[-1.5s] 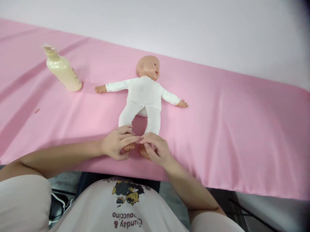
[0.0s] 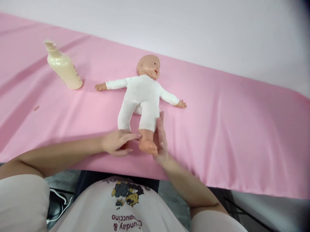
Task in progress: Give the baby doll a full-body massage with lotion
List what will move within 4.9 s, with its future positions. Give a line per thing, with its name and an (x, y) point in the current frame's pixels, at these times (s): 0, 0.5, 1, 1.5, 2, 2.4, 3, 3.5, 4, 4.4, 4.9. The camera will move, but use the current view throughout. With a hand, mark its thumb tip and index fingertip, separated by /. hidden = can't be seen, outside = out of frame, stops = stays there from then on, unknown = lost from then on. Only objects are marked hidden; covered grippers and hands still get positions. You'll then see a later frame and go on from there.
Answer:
left hand: (132, 149)/(141, 136) (131, 146)/(141, 146) (134, 157)/(142, 137) (138, 153)/(144, 133) (139, 152)/(143, 135) (138, 150)/(143, 136) (139, 151)/(144, 134) (141, 155)/(148, 129) (140, 154)/(147, 128) (138, 153)/(144, 131) (133, 144)/(143, 140)
right hand: (156, 136)/(156, 117) (136, 143)/(136, 142) (133, 150)/(134, 145) (146, 157)/(139, 146) (144, 153)/(136, 151) (143, 148)/(136, 150) (139, 146)/(137, 148) (143, 145)/(140, 150) (140, 144)/(138, 146) (134, 151)/(135, 136) (139, 141)/(138, 134)

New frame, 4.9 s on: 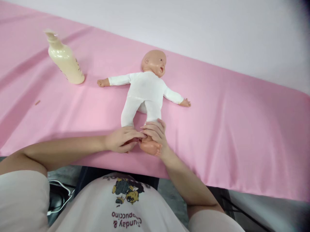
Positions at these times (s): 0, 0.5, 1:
left hand: (136, 142)/(147, 138) (138, 148)/(144, 143) (136, 147)/(142, 149)
right hand: (142, 139)/(141, 132) (141, 156)/(141, 139) (141, 152)/(143, 147)

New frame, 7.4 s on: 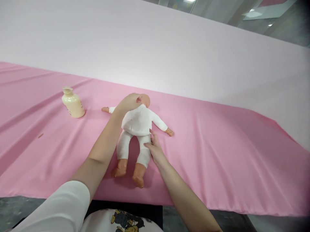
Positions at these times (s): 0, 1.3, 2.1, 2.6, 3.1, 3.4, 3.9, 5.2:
baby doll with white cloth body: (137, 126) (133, 129) (134, 129) (134, 129) (136, 131) (135, 131) (134, 133) (134, 130)
left hand: (142, 103)/(138, 103) (133, 97)/(132, 98) (81, 73)/(92, 81) (146, 93)/(151, 94) (148, 116)/(149, 118) (145, 118)/(148, 118) (140, 126)/(145, 122) (139, 134)/(137, 118)
right hand: (144, 144)/(149, 129) (142, 146)/(135, 142) (146, 141)/(141, 135) (142, 106)/(137, 99) unknown

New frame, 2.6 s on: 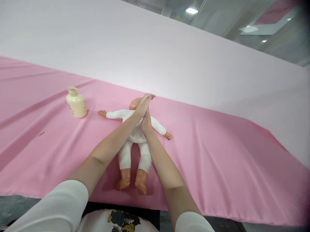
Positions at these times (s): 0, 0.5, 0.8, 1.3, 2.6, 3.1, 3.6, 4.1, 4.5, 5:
left hand: (150, 97)/(155, 98) (150, 119)/(150, 122) (147, 121)/(149, 122) (141, 129)/(147, 125) (140, 137)/(139, 121) (136, 133)/(139, 124) (136, 133)/(141, 129) (134, 126)/(131, 132) (134, 124)/(131, 131) (136, 136)/(142, 128)

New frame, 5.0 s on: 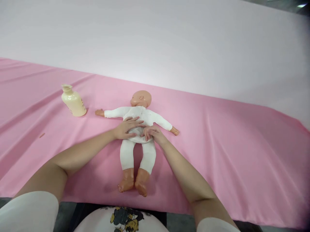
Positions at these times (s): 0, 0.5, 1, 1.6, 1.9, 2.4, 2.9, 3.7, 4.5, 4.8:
left hand: (138, 135)/(144, 125) (128, 116)/(128, 109) (128, 117)/(127, 108) (131, 120)/(131, 110) (129, 117)/(129, 109) (126, 115)/(122, 107) (128, 116)/(126, 108) (136, 129)/(141, 118) stops
right hand: (146, 129)/(148, 139) (152, 121)/(153, 114) (150, 122)/(147, 115) (139, 133)/(133, 124) (151, 121)/(148, 114) (152, 119)/(152, 113) (139, 132)/(132, 127) (144, 124)/(142, 113) (140, 134)/(137, 123) (141, 135)/(137, 127)

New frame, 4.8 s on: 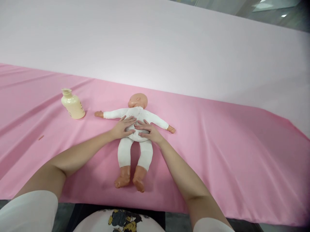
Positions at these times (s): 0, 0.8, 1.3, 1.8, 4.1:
left hand: (134, 131)/(138, 121) (136, 133)/(132, 133) (136, 125)/(135, 125) (137, 118)/(135, 116) (139, 119)/(139, 119)
right hand: (138, 135)/(134, 128) (140, 136)/(138, 132) (139, 126)/(138, 121) (141, 118)/(139, 114) (140, 121)/(138, 120)

